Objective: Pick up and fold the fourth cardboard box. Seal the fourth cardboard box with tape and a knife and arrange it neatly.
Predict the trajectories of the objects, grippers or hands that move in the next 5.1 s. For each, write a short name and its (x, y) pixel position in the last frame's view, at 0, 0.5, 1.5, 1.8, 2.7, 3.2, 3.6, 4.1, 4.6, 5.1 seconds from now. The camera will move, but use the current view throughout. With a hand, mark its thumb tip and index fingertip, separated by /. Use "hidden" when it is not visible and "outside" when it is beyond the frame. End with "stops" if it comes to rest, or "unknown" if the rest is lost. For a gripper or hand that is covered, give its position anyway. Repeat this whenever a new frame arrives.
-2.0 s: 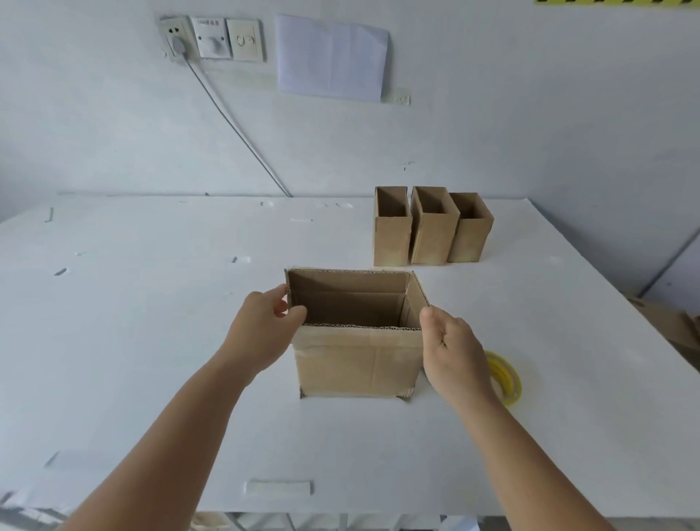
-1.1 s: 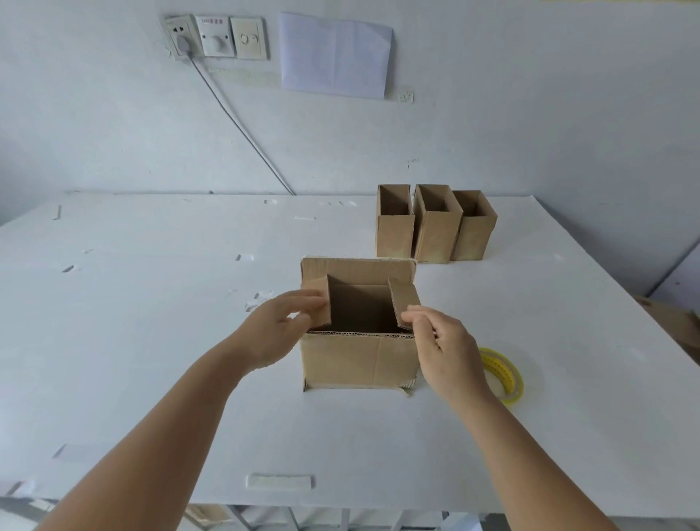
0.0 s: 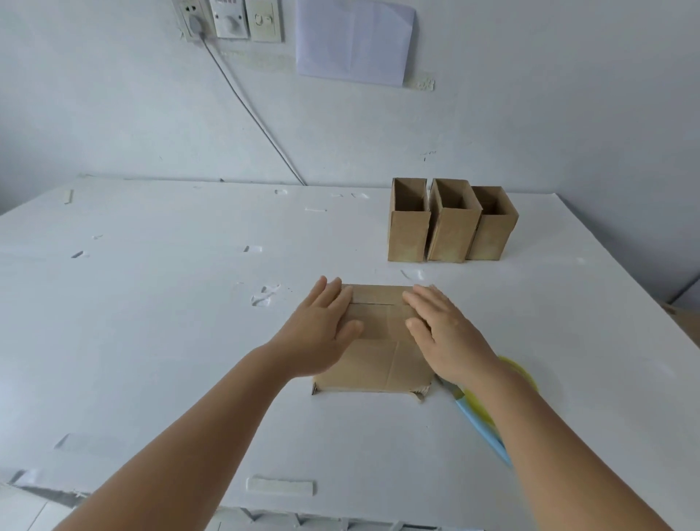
yellow tape roll: (512, 383) (512, 383) (510, 365) (495, 341) (414, 265) (398, 266) (393, 270) (378, 279) (362, 276) (341, 276)
left hand: (356, 318)/(352, 285) (402, 336)/(399, 292) (397, 333)/(395, 288) (403, 341)/(395, 290) (381, 316)/(376, 267) (366, 292)/(372, 291) (348, 287)/(351, 293) (334, 286)/(320, 293) (301, 288)/(298, 290) (281, 298)/(282, 302)
right hand: (409, 313)/(404, 294) (401, 324)/(404, 290) (507, 378)/(503, 383) (486, 351)/(487, 360) (405, 294)/(402, 271) (381, 297)/(386, 281) (368, 299)/(375, 288) (388, 283)/(405, 259) (373, 281)/(382, 270) (352, 286)/(363, 277)

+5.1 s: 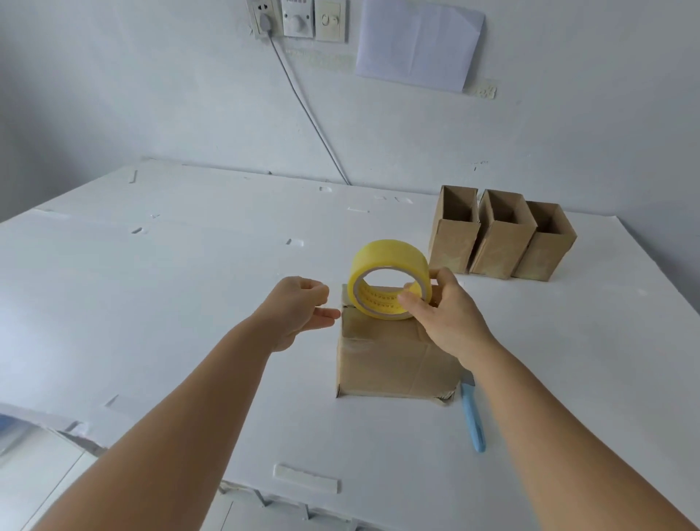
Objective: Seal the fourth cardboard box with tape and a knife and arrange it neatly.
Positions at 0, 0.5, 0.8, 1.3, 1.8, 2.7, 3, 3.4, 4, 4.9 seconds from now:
yellow tape roll: (389, 279) (382, 277) (382, 280) (380, 277) (421, 279) (525, 312) (520, 335) (512, 346) (503, 343) (514, 361)
left hand: (325, 293)/(326, 298) (327, 306)/(324, 308) (338, 311)/(338, 318) (386, 328)/(377, 269) (390, 332)/(377, 282) (399, 335)/(369, 270) (398, 336)/(369, 270) (398, 334)/(372, 273) (477, 368)/(476, 289) (496, 323)/(475, 311)
right hand: (399, 290)/(410, 283) (397, 280)/(408, 269) (396, 284)/(407, 272) (397, 279)/(407, 271) (434, 267)/(441, 260) (501, 294)/(499, 271) (493, 318)/(496, 297) (488, 328)/(487, 309) (469, 329)/(468, 306) (490, 330)/(481, 333)

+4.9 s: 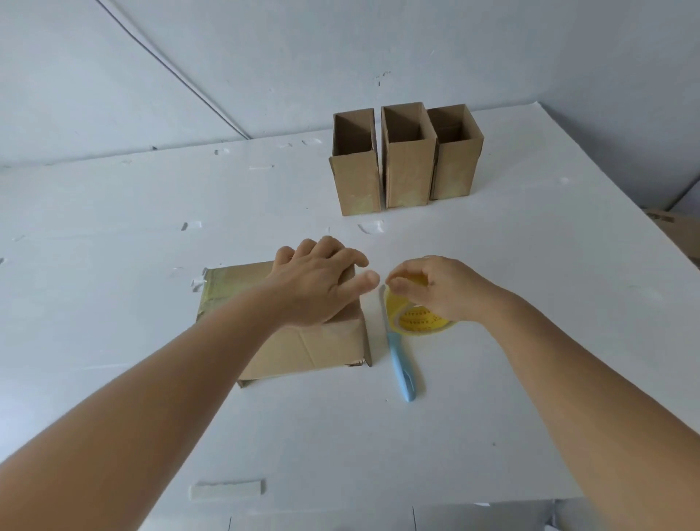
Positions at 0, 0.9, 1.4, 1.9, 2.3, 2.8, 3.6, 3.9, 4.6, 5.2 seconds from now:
brown cardboard box: (287, 326) (309, 333) (309, 333) (309, 333) (309, 333) (309, 333) (309, 333) (309, 333) (308, 331) (295, 326)
yellow tape roll: (419, 303) (419, 268) (427, 269) (430, 268) (429, 269) (426, 270) (433, 249) (434, 250) (409, 203) (327, 197)
blue-handled knife: (397, 350) (397, 350) (389, 328) (431, 353) (411, 321) (397, 304) (386, 343) (404, 325) (387, 347) (387, 347)
left hand: (377, 274)/(368, 261) (400, 275)/(404, 273) (400, 274)/(402, 269) (401, 272)/(405, 265) (403, 270)/(406, 260) (405, 273)/(406, 264) (408, 258)/(411, 250) (412, 259)/(411, 253) (396, 216)/(394, 216) (317, 222)/(317, 215)
right hand: (387, 278)/(383, 281) (394, 284)/(434, 232) (388, 352)/(391, 324) (441, 368)/(430, 354) (433, 342)/(412, 299) (430, 325)/(401, 286) (424, 370)/(400, 342) (412, 331)/(418, 320) (369, 284)/(368, 300) (350, 298)/(358, 320)

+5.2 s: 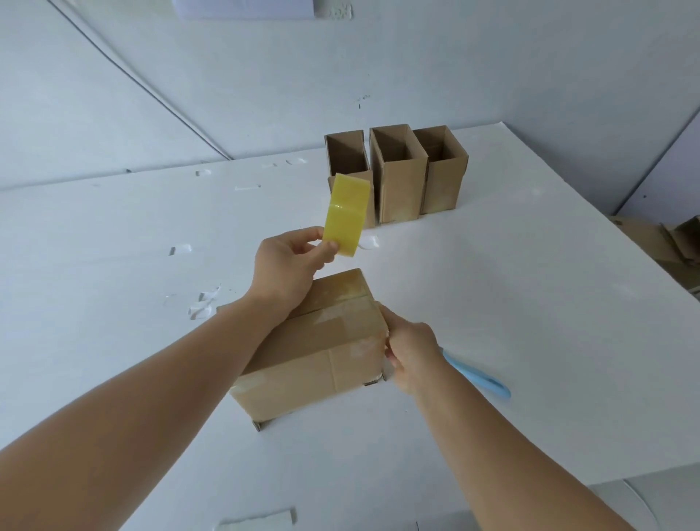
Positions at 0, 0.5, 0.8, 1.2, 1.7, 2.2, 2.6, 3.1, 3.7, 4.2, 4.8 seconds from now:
brown cardboard box: (313, 345) (315, 354) (314, 358) (314, 354) (314, 354) (314, 354) (314, 354) (314, 354) (314, 354) (306, 357) (297, 357)
yellow tape roll: (347, 215) (324, 214) (303, 214) (355, 202) (365, 193) (402, 238) (431, 270) (423, 282) (419, 297) (409, 300) (385, 288)
left hand: (336, 240)/(338, 232) (321, 234)/(325, 235) (302, 239)/(311, 242) (320, 229)/(328, 215) (329, 229)/(327, 238) (295, 243)/(293, 249) (288, 250)/(288, 256) (285, 253)/(288, 257) (307, 280)/(303, 291) (335, 271)/(317, 241) (365, 282)/(362, 252)
right hand: (366, 312)/(375, 333) (370, 272)/(353, 267) (340, 249)/(332, 258) (382, 174)/(366, 181) (384, 172)/(388, 153) (414, 175)/(400, 184) (419, 229)/(409, 224) (414, 240)/(403, 241) (411, 259)/(401, 260) (409, 261)/(398, 264) (392, 249)/(384, 261)

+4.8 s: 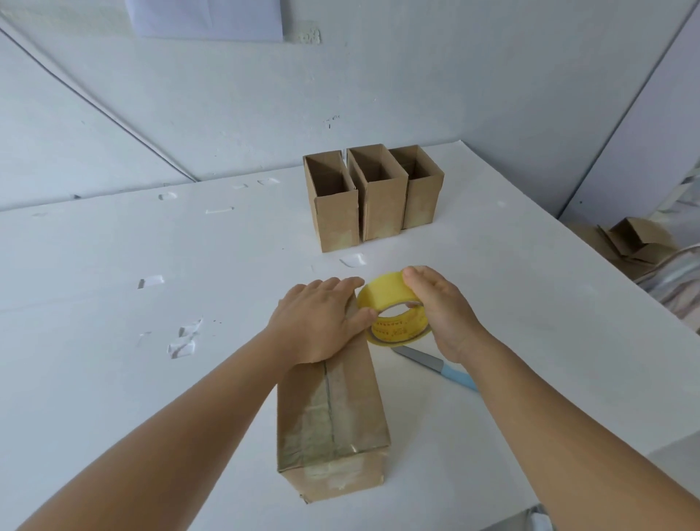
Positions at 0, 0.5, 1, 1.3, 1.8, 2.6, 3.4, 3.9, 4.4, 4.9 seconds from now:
brown cardboard box: (330, 394) (331, 393) (355, 398) (355, 398) (355, 398) (355, 398) (355, 398) (368, 402) (334, 411) (336, 415)
yellow tape roll: (394, 309) (415, 316) (424, 311) (419, 301) (427, 298) (429, 292) (435, 277) (426, 254) (315, 214) (278, 255)
blue-handled knife: (443, 369) (443, 369) (443, 369) (443, 369) (431, 362) (420, 333) (393, 327) (453, 379) stops
left hand: (375, 305)/(364, 273) (368, 312)/(363, 284) (406, 311)/(414, 309) (397, 307)/(402, 306) (400, 307)/(405, 299) (407, 296)/(410, 289) (412, 294)/(414, 282) (412, 273)/(410, 266) (308, 251)/(309, 238) (282, 294)/(286, 279)
right hand: (399, 270)/(389, 282) (395, 292)/(397, 294) (412, 275)/(417, 283) (412, 305)/(444, 258) (451, 375)/(428, 361) (451, 341)/(424, 327) (391, 322)/(387, 334) (379, 320)/(389, 336) (355, 326)/(373, 344) (360, 315)/(338, 312)

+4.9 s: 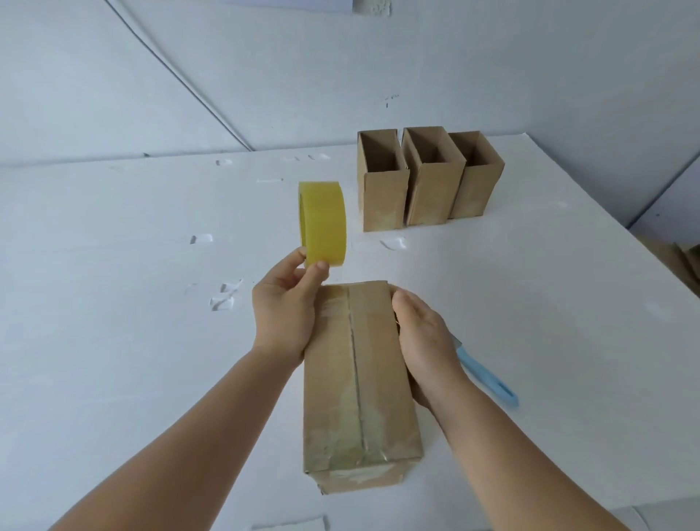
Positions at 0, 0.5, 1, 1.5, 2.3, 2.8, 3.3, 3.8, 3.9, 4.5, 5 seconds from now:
brown cardboard box: (360, 385) (376, 319) (373, 326) stops
yellow tape roll: (323, 223) (336, 166) (390, 205) (438, 246) (449, 280) (484, 323) (476, 328) (468, 335) stops
left hand: (322, 262)/(327, 249) (339, 202)/(345, 190) (362, 235)/(370, 217) (387, 294)/(380, 297) (340, 319)/(334, 329) (306, 337)/(298, 349) (306, 336)/(299, 349) (319, 349)/(313, 356) (328, 349)/(321, 360) (343, 387)/(321, 322) (350, 366)/(363, 316)
right hand: (395, 295)/(374, 289) (388, 246)/(389, 230) (423, 180)/(395, 180) (490, 226)/(448, 193) (478, 237)/(452, 226) (457, 323)/(454, 284) (453, 290)/(453, 298) (457, 303)/(449, 306) stops

